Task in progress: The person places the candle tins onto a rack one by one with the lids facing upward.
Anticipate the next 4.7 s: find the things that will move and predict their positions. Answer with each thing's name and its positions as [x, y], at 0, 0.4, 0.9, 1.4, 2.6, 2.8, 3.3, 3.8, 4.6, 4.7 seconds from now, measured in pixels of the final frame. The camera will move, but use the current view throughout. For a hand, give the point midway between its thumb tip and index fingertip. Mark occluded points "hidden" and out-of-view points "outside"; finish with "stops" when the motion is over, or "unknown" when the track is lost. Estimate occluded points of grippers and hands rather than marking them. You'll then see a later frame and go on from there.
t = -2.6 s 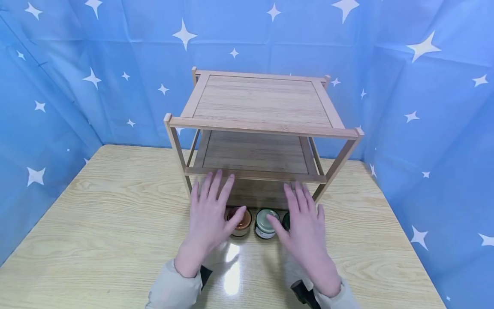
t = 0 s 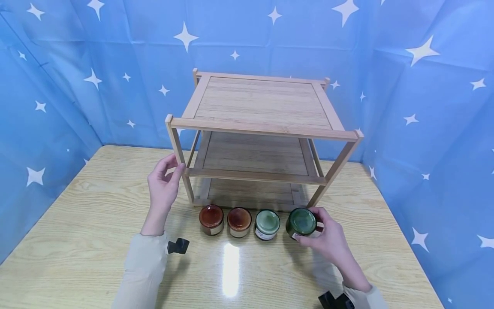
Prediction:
dark green candle jar: [301, 224] [303, 217] [301, 204] [299, 187] [272, 120] [258, 107] [231, 95] [223, 89] [218, 91] [217, 92]
right hand: [306, 225] [308, 219] [307, 205] [305, 187] [276, 117] [260, 105] [231, 91] [227, 89] [222, 82] [220, 82]

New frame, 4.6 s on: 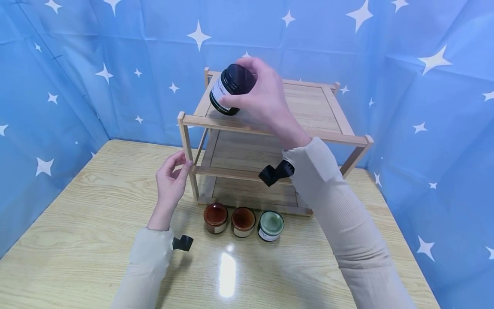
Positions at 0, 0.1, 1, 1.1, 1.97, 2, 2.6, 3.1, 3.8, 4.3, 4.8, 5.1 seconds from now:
right hand: [235, 82] [234, 82] [228, 89] [228, 90] [237, 84] [239, 84] [267, 102] [283, 137] [290, 179] [285, 202] [283, 216] [282, 219]

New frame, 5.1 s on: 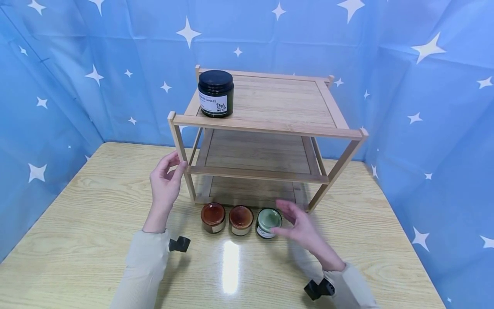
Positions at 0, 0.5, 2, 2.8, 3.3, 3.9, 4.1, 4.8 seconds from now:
light green candle jar: [269, 223] [269, 223] [270, 222] [280, 212] [285, 202] [285, 188] [285, 184] [287, 168]
right hand: [279, 216] [277, 222] [277, 224] [285, 213] [290, 202] [290, 189] [290, 185] [292, 169]

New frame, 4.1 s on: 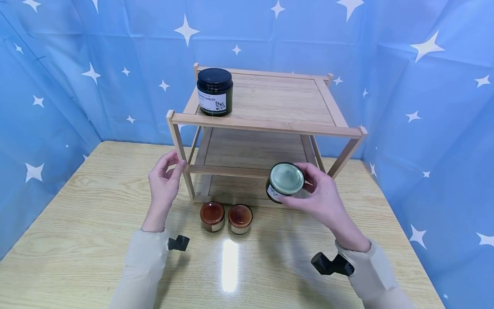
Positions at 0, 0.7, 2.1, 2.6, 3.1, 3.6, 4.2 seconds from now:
light green candle jar: [285, 183] [287, 167] [289, 118] [282, 98] [275, 90] [272, 87] [270, 84]
right hand: [290, 184] [291, 168] [291, 116] [284, 93] [274, 84] [275, 82] [276, 79]

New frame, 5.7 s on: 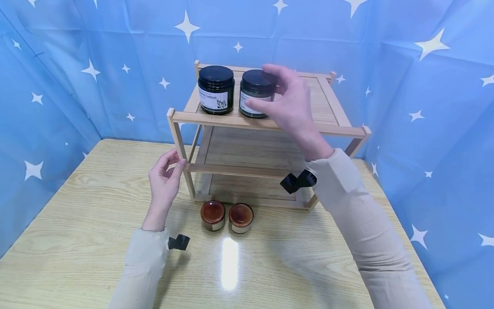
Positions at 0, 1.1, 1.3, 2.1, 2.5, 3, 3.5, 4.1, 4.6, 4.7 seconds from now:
right hand: [261, 84] [284, 115] [283, 126] [277, 178] [267, 191] [255, 200] [250, 207] [249, 213] [248, 218] [248, 218]

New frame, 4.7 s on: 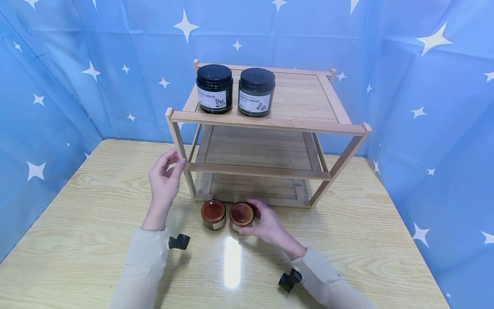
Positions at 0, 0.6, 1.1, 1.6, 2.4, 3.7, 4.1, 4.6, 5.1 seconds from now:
amber candle jar: [242, 217] [241, 217] [244, 217] [250, 217] [264, 211] [290, 176] [300, 162] [314, 140] [324, 109]
right hand: [249, 217] [248, 219] [249, 220] [256, 220] [269, 212] [296, 179] [306, 164] [316, 137] [324, 103]

